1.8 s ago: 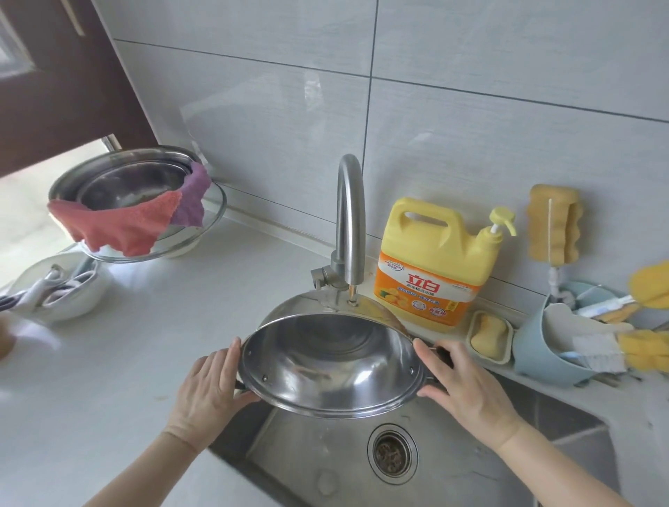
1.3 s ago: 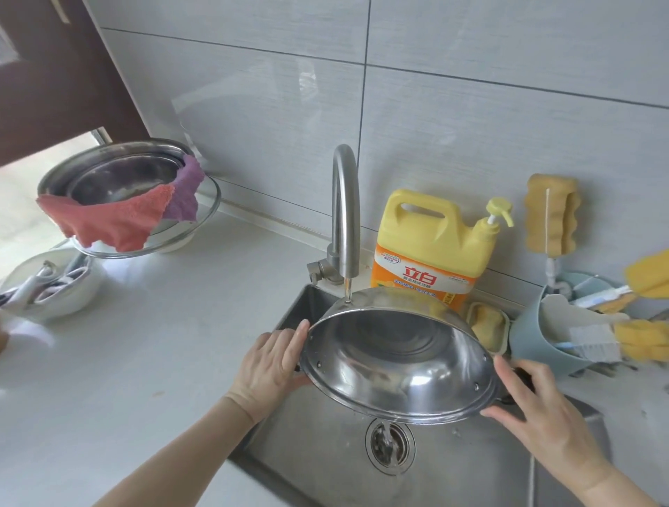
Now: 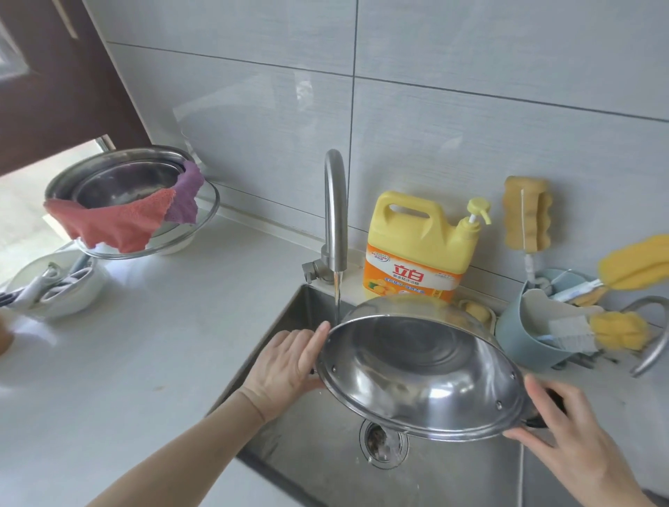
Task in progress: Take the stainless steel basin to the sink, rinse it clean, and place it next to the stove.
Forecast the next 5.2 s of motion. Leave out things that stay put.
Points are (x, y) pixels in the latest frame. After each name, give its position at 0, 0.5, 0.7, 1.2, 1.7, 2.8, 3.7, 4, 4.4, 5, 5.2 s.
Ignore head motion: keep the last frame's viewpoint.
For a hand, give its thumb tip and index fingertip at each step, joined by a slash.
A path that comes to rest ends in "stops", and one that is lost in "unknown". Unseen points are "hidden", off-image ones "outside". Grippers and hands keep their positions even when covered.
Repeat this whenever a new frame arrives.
stainless steel basin with two black handles: (420, 370) (382, 357) (337, 349) (311, 342) (386, 348) (436, 370) (296, 345) (321, 342) (400, 349) (311, 345) (326, 348)
left hand: (337, 369)/(321, 316) (307, 369)/(288, 314) (269, 372)/(243, 318) (247, 369)/(214, 319) (312, 353)/(288, 306) (345, 360)/(332, 306) (231, 376)/(199, 318) (254, 363)/(224, 310) (323, 354)/(303, 300) (245, 374)/(218, 315) (260, 378)/(236, 312)
right hand: (514, 420)/(518, 360) (471, 429)/(467, 341) (427, 401)/(418, 322) (401, 381)/(385, 306) (477, 429)/(467, 326) (537, 423)/(552, 356) (390, 382)/(378, 305) (410, 385)/(400, 306) (488, 421)/(485, 328) (403, 387)/(390, 313) (414, 389)/(404, 309)

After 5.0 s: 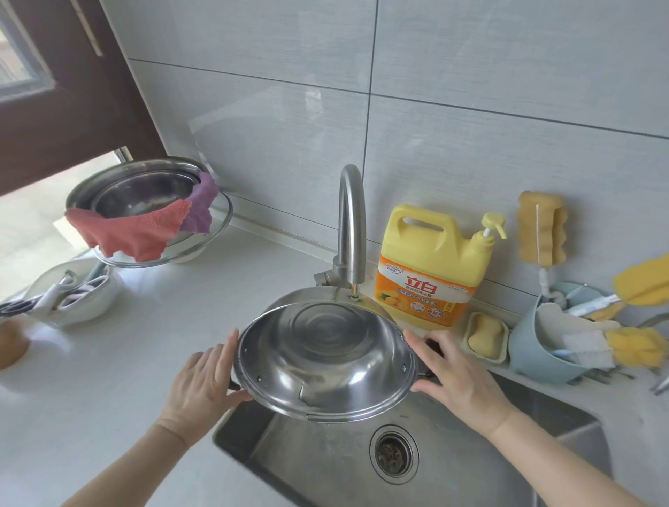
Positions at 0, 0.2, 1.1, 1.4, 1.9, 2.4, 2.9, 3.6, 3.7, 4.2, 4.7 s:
stainless steel basin with two black handles: (326, 356) (341, 360) (358, 399) (350, 368) (368, 410) (367, 371) (409, 381) (455, 370) (449, 391) (432, 469) (421, 471)
left hand: (260, 385)/(235, 325) (275, 389)/(252, 322) (268, 381)/(312, 307) (262, 381)/(292, 287) (264, 400)/(307, 320) (291, 402)/(289, 311) (314, 382)/(297, 340) (334, 364)/(310, 318) (345, 394)/(327, 327) (350, 468)/(376, 382) (352, 464)/(378, 393)
right hand: (418, 400)/(405, 325) (429, 403)/(419, 322) (446, 446)/(424, 358) (430, 411)/(425, 318) (467, 436)/(429, 351) (445, 415)/(449, 332) (507, 450)/(523, 381) (578, 452)/(649, 389) (570, 490)/(593, 391) outside/(510, 432) outside/(485, 437)

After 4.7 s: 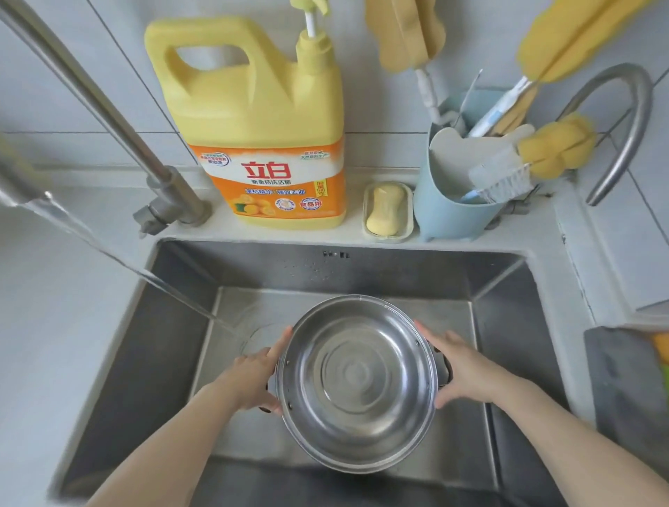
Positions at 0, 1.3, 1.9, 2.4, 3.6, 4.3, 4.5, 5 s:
stainless steel basin with two black handles: (358, 384) (361, 379) (358, 378) (318, 356) hidden (371, 385) (353, 396) outside
left hand: (283, 409)/(290, 324) (164, 218)/(167, 220) (289, 420)/(276, 332) (244, 408)/(192, 310) unknown
right hand: (432, 410)/(415, 320) (435, 405)/(414, 320) (430, 404)/(412, 319) (412, 391)/(411, 291) unknown

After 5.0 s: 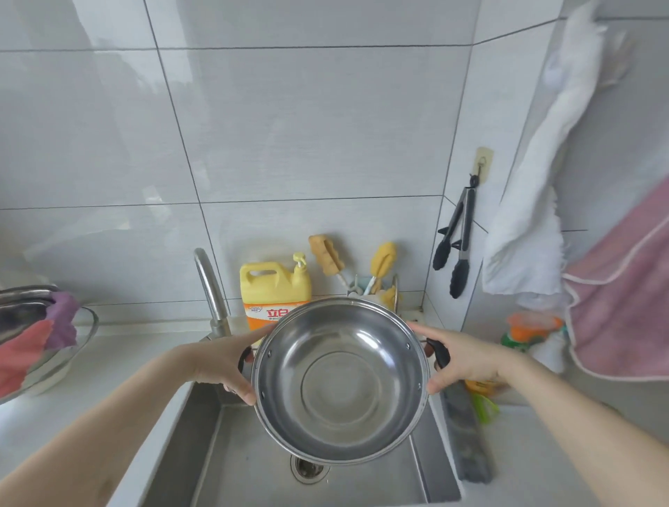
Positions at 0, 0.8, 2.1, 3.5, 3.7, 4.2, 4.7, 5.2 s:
stainless steel basin with two black handles: (341, 381) outside hidden hidden hidden hidden hidden hidden
left hand: (258, 401)/(283, 317) outside unknown

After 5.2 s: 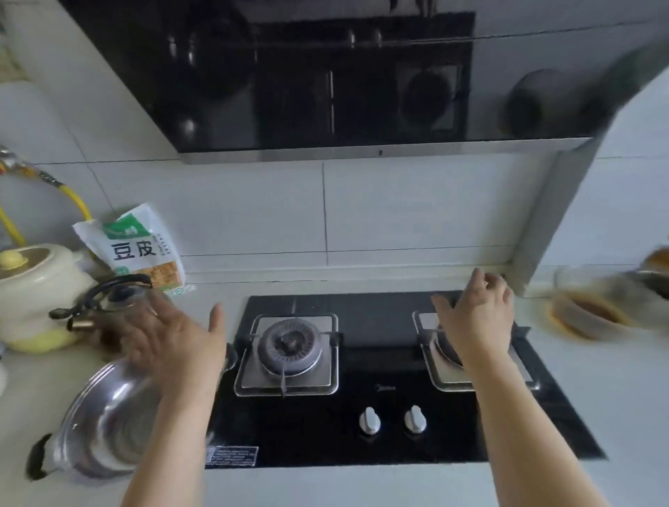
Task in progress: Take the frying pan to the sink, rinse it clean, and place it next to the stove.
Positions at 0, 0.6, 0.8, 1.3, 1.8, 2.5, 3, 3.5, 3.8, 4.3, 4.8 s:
left hand: (215, 304)/(141, 293) outside/(666, 291) outside outside unknown
right hand: (440, 293)/(479, 278) outside unknown

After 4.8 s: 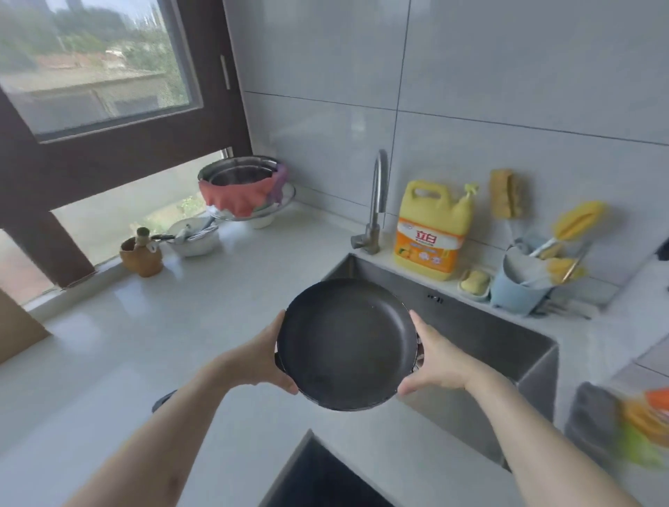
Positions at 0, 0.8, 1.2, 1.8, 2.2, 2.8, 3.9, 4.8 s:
black frying pan: (347, 344) (416, 322) (424, 348) (398, 361) (395, 362) (394, 362) (394, 359) (404, 341)
left hand: (294, 389)/(305, 313) (374, 333)/(393, 283) (380, 359)/(392, 308) (362, 372)/(365, 326) (377, 341)/(362, 312) (357, 240)/(358, 246) (362, 371)/(363, 331) (369, 343)/(379, 304)
right hand: (396, 394)/(407, 307) (434, 367)/(469, 322) (440, 392)/(469, 342) (412, 394)/(443, 357) (410, 397)/(441, 356) (409, 396)/(441, 358) (412, 393)/(441, 352) (427, 381)/(443, 333)

